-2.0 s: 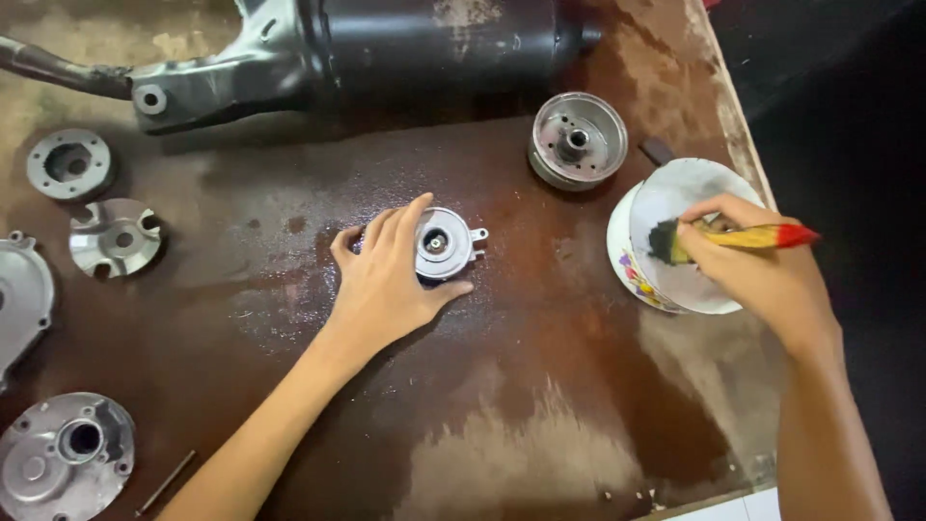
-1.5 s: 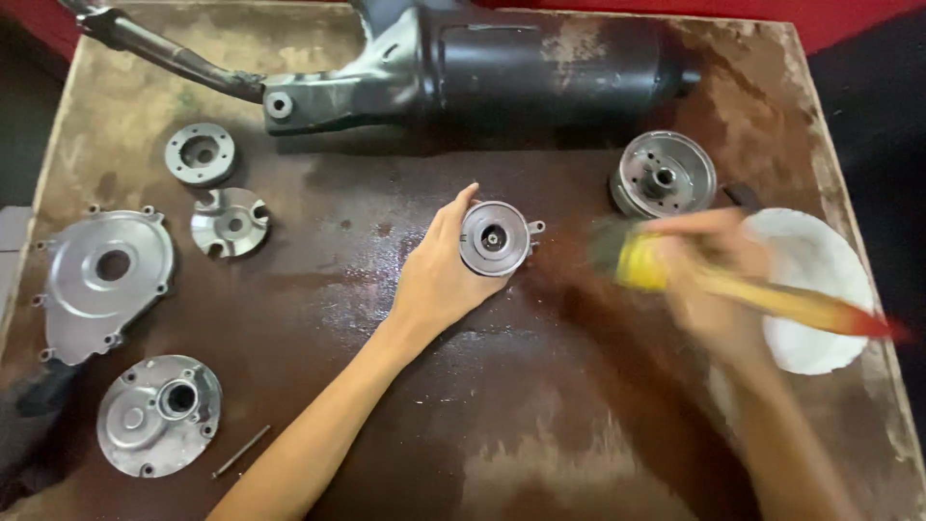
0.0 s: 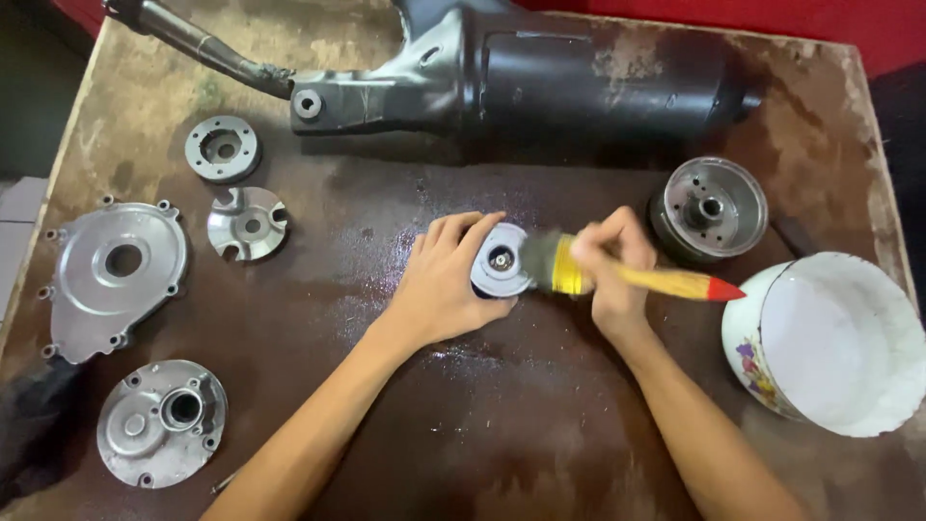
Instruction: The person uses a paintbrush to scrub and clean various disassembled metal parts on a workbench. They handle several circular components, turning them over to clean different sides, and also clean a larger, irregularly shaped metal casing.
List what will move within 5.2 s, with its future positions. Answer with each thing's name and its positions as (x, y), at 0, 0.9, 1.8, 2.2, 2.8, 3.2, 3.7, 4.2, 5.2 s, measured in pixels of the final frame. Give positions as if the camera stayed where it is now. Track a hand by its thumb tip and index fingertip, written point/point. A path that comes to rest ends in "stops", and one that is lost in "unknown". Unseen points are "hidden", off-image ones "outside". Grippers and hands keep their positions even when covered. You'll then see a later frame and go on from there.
yellow paintbrush with red tip: (625, 274) (624, 259) (620, 277) (613, 288) (621, 266) (615, 286) (612, 278) (617, 273) (622, 271)
left hand: (505, 305)/(497, 216) (493, 298)/(502, 212) (510, 306)/(490, 214) (515, 301)/(481, 216) (503, 301)/(491, 212) (498, 298)/(503, 217) (489, 287)/(497, 213) (519, 297)/(498, 210) (502, 300)/(494, 215)
right hand: (591, 241)/(598, 243) (580, 243)/(587, 245) (573, 254)/(585, 254) (576, 249)/(586, 250) (575, 250)/(583, 249) (578, 246)/(589, 248) (571, 252)/(583, 254) (582, 243)/(589, 244) (575, 253)/(585, 253)

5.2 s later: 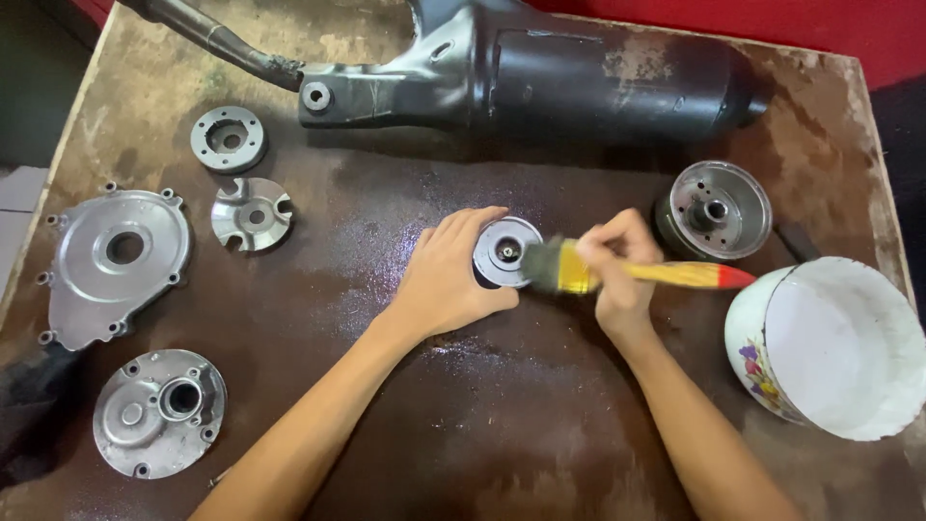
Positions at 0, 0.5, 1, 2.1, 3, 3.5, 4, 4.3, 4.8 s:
yellow paintbrush with red tip: (628, 271) (629, 268) (630, 265) (626, 278) (628, 278) (586, 251) (570, 253) (562, 256) (611, 273)
right hand: (581, 252)/(591, 252) (583, 249)/(592, 249) (581, 247)/(592, 247) (587, 245)/(599, 245) (593, 238)/(605, 239) (532, 226)/(541, 224) (514, 232)/(522, 224) (511, 244)/(518, 237) (553, 254)/(563, 253)

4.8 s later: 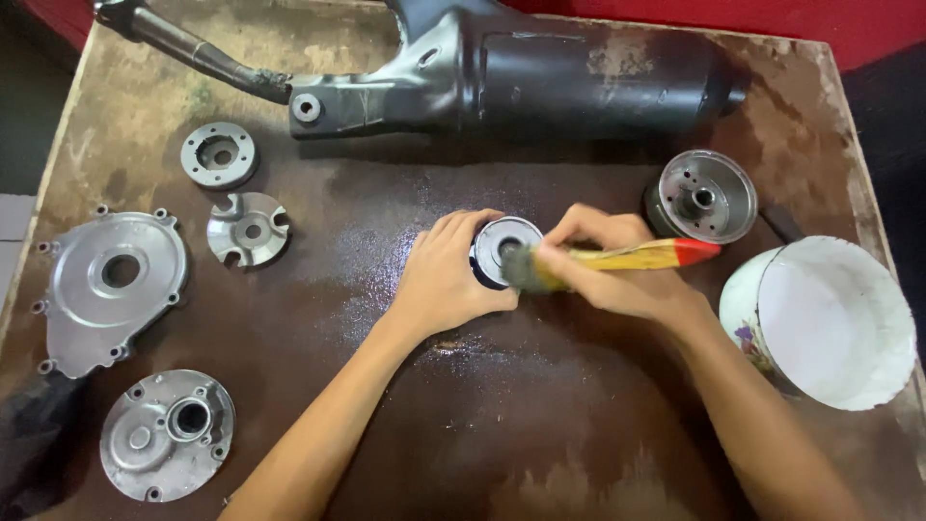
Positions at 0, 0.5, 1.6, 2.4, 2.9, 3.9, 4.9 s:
yellow paintbrush with red tip: (603, 260) (636, 250) (639, 241) (616, 256) (638, 279) (912, 282) (635, 274)
small round metal housing with mounting tabs: (506, 253) (519, 250) (526, 238) (507, 229) (503, 242) (531, 244) (531, 245)
left hand: (509, 295)/(496, 214) (545, 285)/(529, 207) (501, 196)/(555, 206) (475, 193)/(528, 194) (469, 197)/(525, 195) (490, 186)/(554, 207) (488, 207)/(539, 205)
right hand: (546, 246)/(556, 244) (578, 241)/(585, 240) (585, 207)/(590, 201) (558, 234)/(564, 225) (570, 251)/(573, 238) (834, 248)/(834, 251) (569, 230)/(577, 224)

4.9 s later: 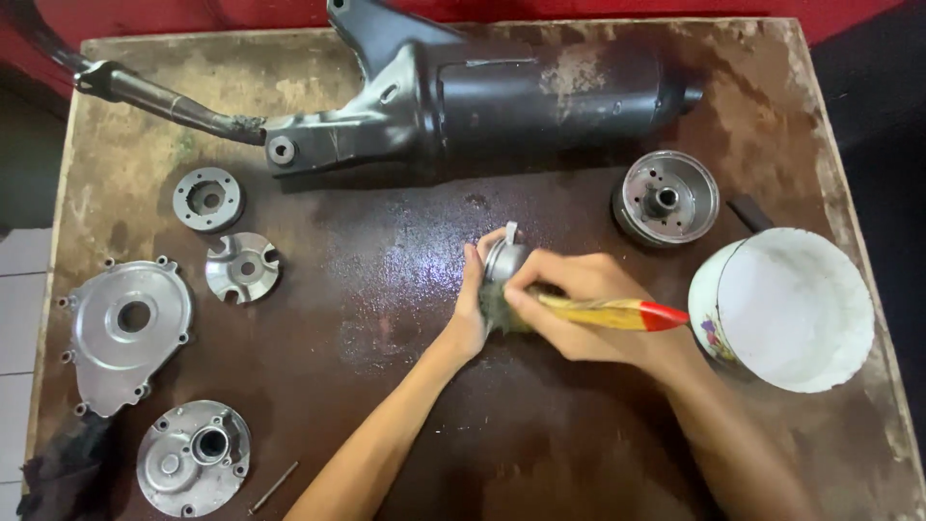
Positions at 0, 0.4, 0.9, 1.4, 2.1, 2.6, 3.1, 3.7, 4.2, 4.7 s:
small round metal housing with mounting tabs: (505, 269) (499, 264) (499, 264) (490, 258) (482, 262) (469, 262) (469, 263) (490, 271) (498, 276) (503, 270)
left hand: (460, 241)/(511, 229) (457, 241)/(506, 227) (458, 236)/(499, 223) (451, 231)/(511, 234) (449, 231)/(507, 231) (446, 235)/(493, 227) (443, 231)/(492, 227) (452, 233)/(514, 240) (456, 237)/(515, 235) (455, 244)/(516, 225)

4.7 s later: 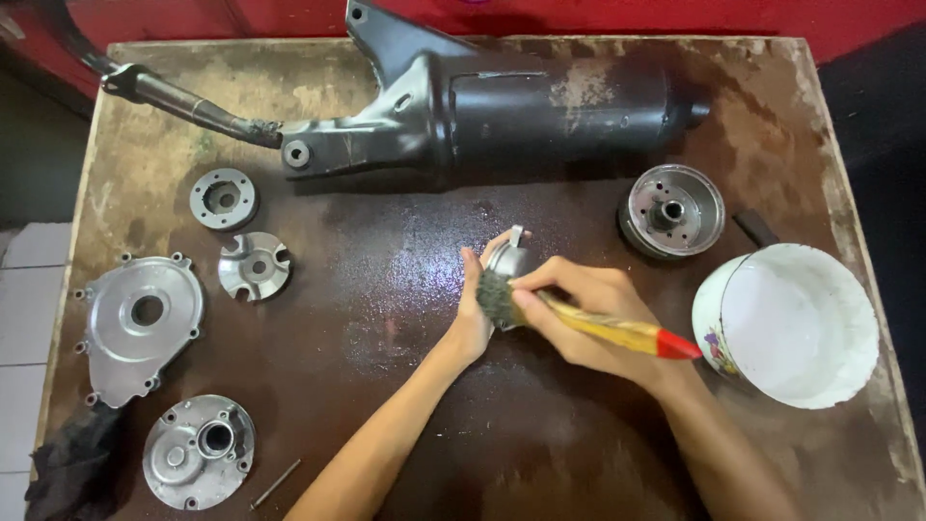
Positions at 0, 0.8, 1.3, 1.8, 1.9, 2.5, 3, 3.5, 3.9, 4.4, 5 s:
yellow paintbrush with red tip: (583, 321) (592, 312) (598, 302) (600, 300) (598, 311) (602, 314) (594, 309) (594, 300) (580, 321) stops
small round metal housing with mounting tabs: (508, 278) (507, 274) (495, 271) (488, 270) (486, 271) (477, 262) (492, 269) (498, 269) (495, 270) (497, 273) (509, 275)
left hand: (462, 250)/(522, 234) (459, 248)/(521, 249) (457, 238)/(522, 247) (457, 239)/(517, 247) (458, 239)/(520, 246) (452, 237)/(499, 230) (454, 237)/(518, 242) (456, 237)/(518, 242) (448, 237)/(516, 234) (458, 237)/(518, 234) (476, 246)/(521, 239)
right hand: (528, 286)/(530, 274) (529, 287)/(531, 276) (534, 280)/(537, 269) (537, 279)/(537, 266) (539, 280)/(539, 268) (534, 295)/(532, 280) (533, 285)/(532, 270) (532, 283)/(532, 267) (523, 295)/(524, 280) (526, 286)/(530, 271) (518, 302)/(520, 288)

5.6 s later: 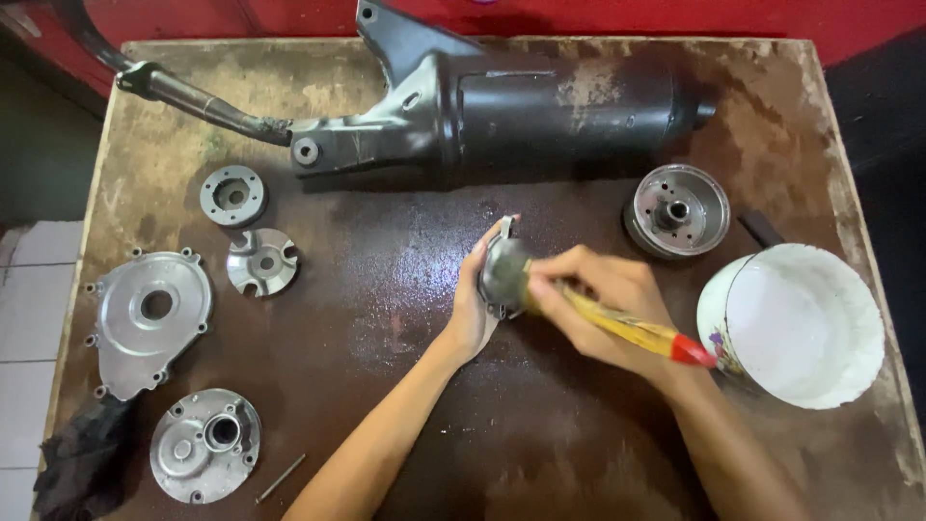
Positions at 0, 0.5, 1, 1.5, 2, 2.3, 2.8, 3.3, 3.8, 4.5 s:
yellow paintbrush with red tip: (596, 313) (600, 312) (597, 313) (615, 310) (603, 315) (598, 307) (603, 311) (607, 310) (601, 315) (595, 314)
small round metal housing with mounting tabs: (506, 271) (512, 273) (513, 275) (523, 286) (515, 283) (507, 276) (500, 278) (486, 265) (476, 266) (501, 274)
left hand: (479, 246)/(511, 221) (485, 249)/(517, 225) (491, 251)/(525, 227) (492, 257)/(542, 248) (465, 255)/(529, 242) (466, 243)/(523, 232) (464, 241)/(521, 243) (457, 236)/(510, 234) (457, 241)/(498, 231) (468, 236)/(522, 241)
right hand: (541, 280)/(543, 268) (543, 279)/(547, 264) (539, 281)/(543, 267) (556, 270)/(559, 256) (546, 286)/(543, 275) (543, 280)/(540, 269) (538, 291)/(534, 276) (542, 284)/(542, 270) (536, 292)/(535, 276) (536, 290)/(538, 272)

